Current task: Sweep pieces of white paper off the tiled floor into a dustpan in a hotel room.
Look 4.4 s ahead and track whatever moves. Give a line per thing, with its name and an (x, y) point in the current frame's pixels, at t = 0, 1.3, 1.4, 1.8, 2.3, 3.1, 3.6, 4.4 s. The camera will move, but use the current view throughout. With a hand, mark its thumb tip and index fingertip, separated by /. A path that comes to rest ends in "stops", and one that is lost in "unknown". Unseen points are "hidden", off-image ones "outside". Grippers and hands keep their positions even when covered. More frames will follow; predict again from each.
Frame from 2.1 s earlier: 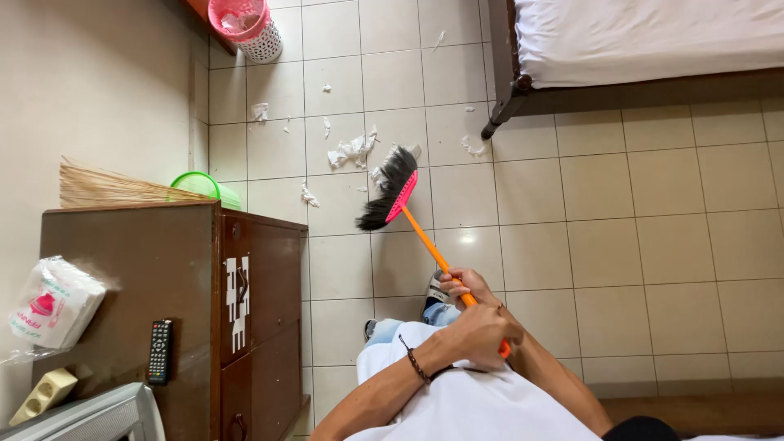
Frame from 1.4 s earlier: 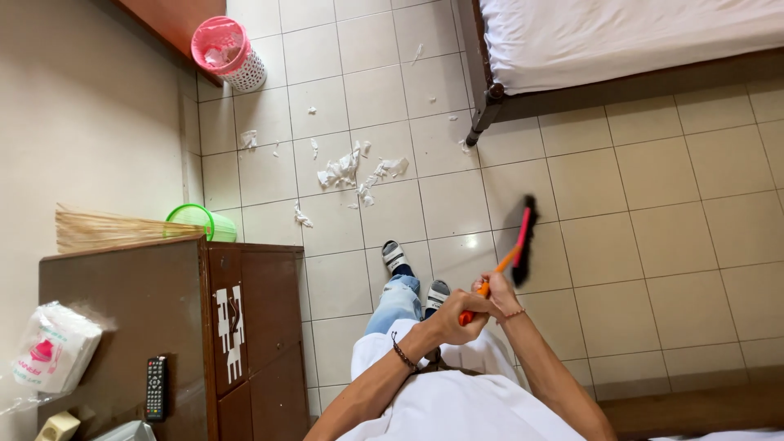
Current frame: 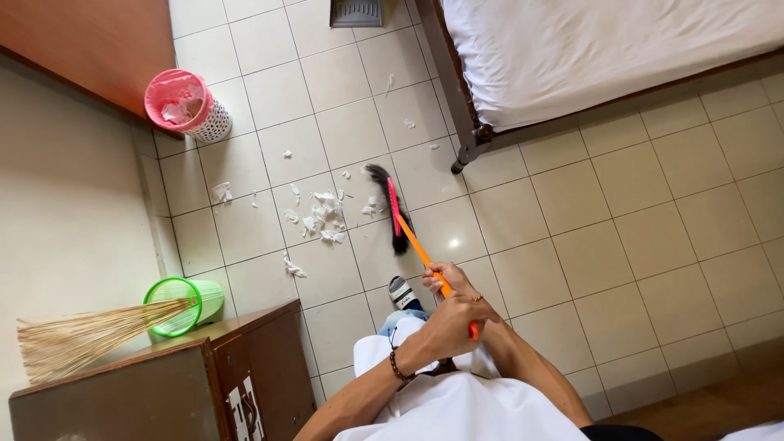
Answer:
broom with orange handle: (414, 243) (435, 196) (446, 178) (414, 164) (413, 122) (387, 70) (322, 56) (311, 63)
thin white paper strip: (390, 83) (390, 83) (390, 83) (390, 83) (390, 83) (390, 83) outside (253, 1)
small white paper scrap: (409, 123) (409, 123) (409, 123) (409, 123) (409, 123) (409, 123) (285, 12) hidden
left hand: (471, 327)/(497, 318) (459, 292)/(470, 291) (451, 249)/(470, 249) (487, 219)/(500, 213) (424, 173)/(448, 161) (329, 74)/(339, 75) (327, 85)/(339, 77) (345, 95)/(359, 90)
right hand: (430, 264)/(433, 272) (436, 227)/(438, 233) (433, 215)/(435, 219) (424, 201)/(425, 206) (406, 171)/(405, 176) (375, 111)/(375, 110) (341, 113)/(343, 117) (339, 111)/(338, 113)

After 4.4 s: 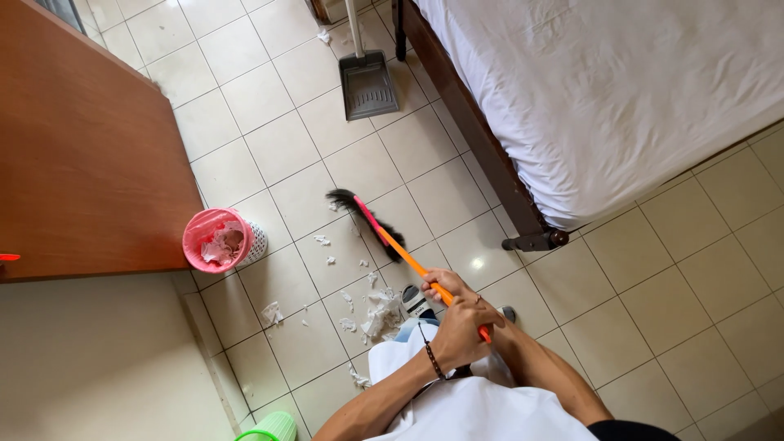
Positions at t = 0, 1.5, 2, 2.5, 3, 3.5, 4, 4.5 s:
broom with orange handle: (404, 255) (529, 269) (482, 257) (499, 199) (373, 176) (351, 117) (273, 42) outside
thin white paper strip: (333, 206) (287, 217) (287, 217) (287, 217) (287, 217) (287, 217) (287, 217) hidden
left hand: (484, 330)/(499, 324) (612, 344)/(627, 343) (626, 329)/(637, 309) (530, 251)/(549, 244) (457, 220)/(468, 207) (378, 164)/(390, 155) (320, 8)/outside outside
right hand: (426, 277)/(422, 275) (520, 287)/(528, 291) (505, 274)/(516, 282) (488, 229)/(490, 233) (402, 207)/(404, 209) (363, 163)/(366, 160) (296, 81)/(303, 88) outside

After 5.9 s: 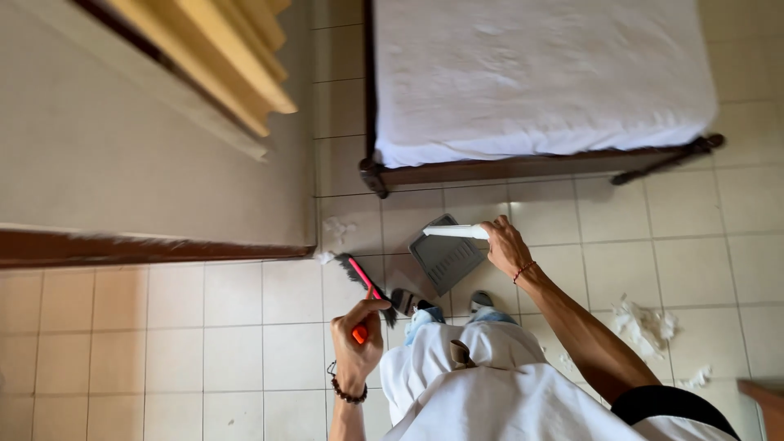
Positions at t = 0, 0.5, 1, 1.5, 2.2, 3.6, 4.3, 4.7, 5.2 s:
broom with orange handle: (369, 298) (470, 305) (477, 340) (410, 353) (337, 316) (255, 61) outside outside outside
gray dustpan with white handle: (446, 251) (545, 263) (538, 275) (530, 280) (530, 280) hidden hidden hidden hidden
left hand: (368, 316)/(385, 305) (464, 326)/(482, 317) (497, 371)/(517, 362) (456, 403)/(475, 395) (375, 399)/(391, 392) (252, 83)/(270, 81) outside outside outside
right hand: (494, 241)/(483, 227) (616, 261)/(626, 258) (646, 282)/(661, 279) (465, 339)/(458, 332) (368, 316)/(363, 327) (296, 88)/(289, 97) outside outside outside

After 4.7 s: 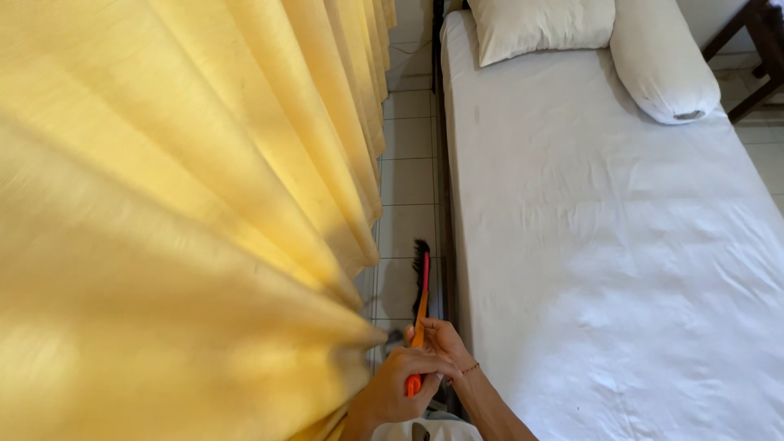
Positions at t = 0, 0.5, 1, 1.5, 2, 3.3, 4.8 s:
broom with orange handle: (421, 314) (402, 182) (397, 92) (411, 28) (414, 4) (404, 45) (402, 27)
left hand: (437, 375)/(454, 376) (410, 200)/(421, 195) (396, 98)/(404, 89) (428, 25)/(433, 11) (423, 8)/outside (409, 16)/(417, 10) (410, 17)/(415, 10)
right hand: (421, 318)/(415, 328) (405, 207)/(399, 214) (398, 128)/(391, 135) (409, 76)/(414, 77) (411, 46)/(411, 45) (402, 90)/(403, 90) (401, 66)/(401, 67)

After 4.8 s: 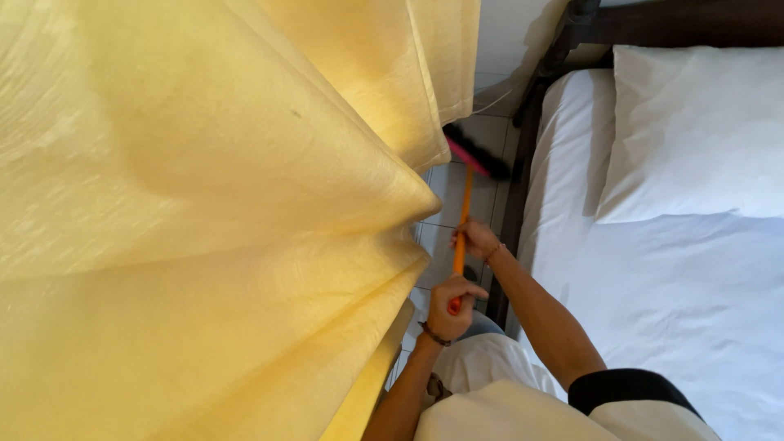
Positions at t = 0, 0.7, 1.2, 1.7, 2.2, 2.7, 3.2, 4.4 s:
broom with orange handle: (466, 211) (475, 234) (467, 271) (444, 402) (464, 327) (420, 409) (457, 349) outside
left hand: (473, 297)/(484, 296) (485, 350)/(503, 349) (464, 359)/(476, 361) outside outside outside outside outside
right hand: (456, 226)/(458, 218) (472, 257)/(472, 253) (460, 279)/(457, 279) (448, 386)/(447, 386) (464, 327)/(460, 320) (422, 395)/(422, 393) (454, 344)/(452, 334) (426, 411)/(424, 405)

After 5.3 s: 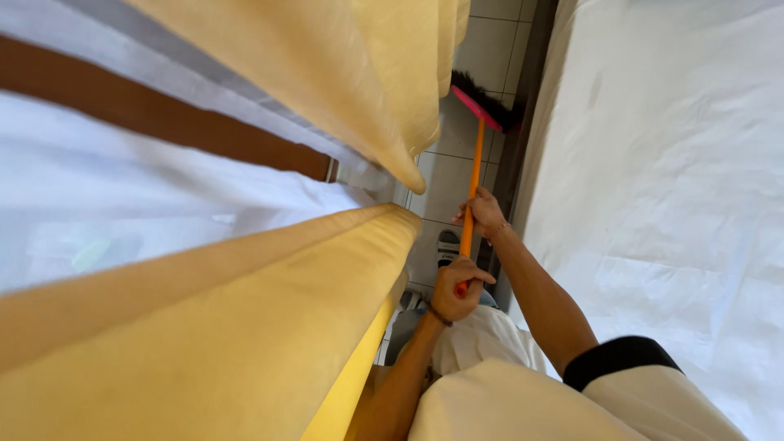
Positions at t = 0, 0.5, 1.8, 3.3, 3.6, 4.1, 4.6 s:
broom with orange handle: (475, 174) (428, 295) (449, 338) (409, 430) outside (408, 422) (429, 439)
left hand: (478, 277)/(487, 277) (428, 393)/(442, 395) outside outside outside outside outside
right hand: (467, 200)/(471, 186) (425, 296)/(424, 296) (429, 333)/(424, 332) (425, 402)/(422, 405) (431, 434)/(427, 431) (414, 426)/(419, 427) (430, 426)/(432, 419)

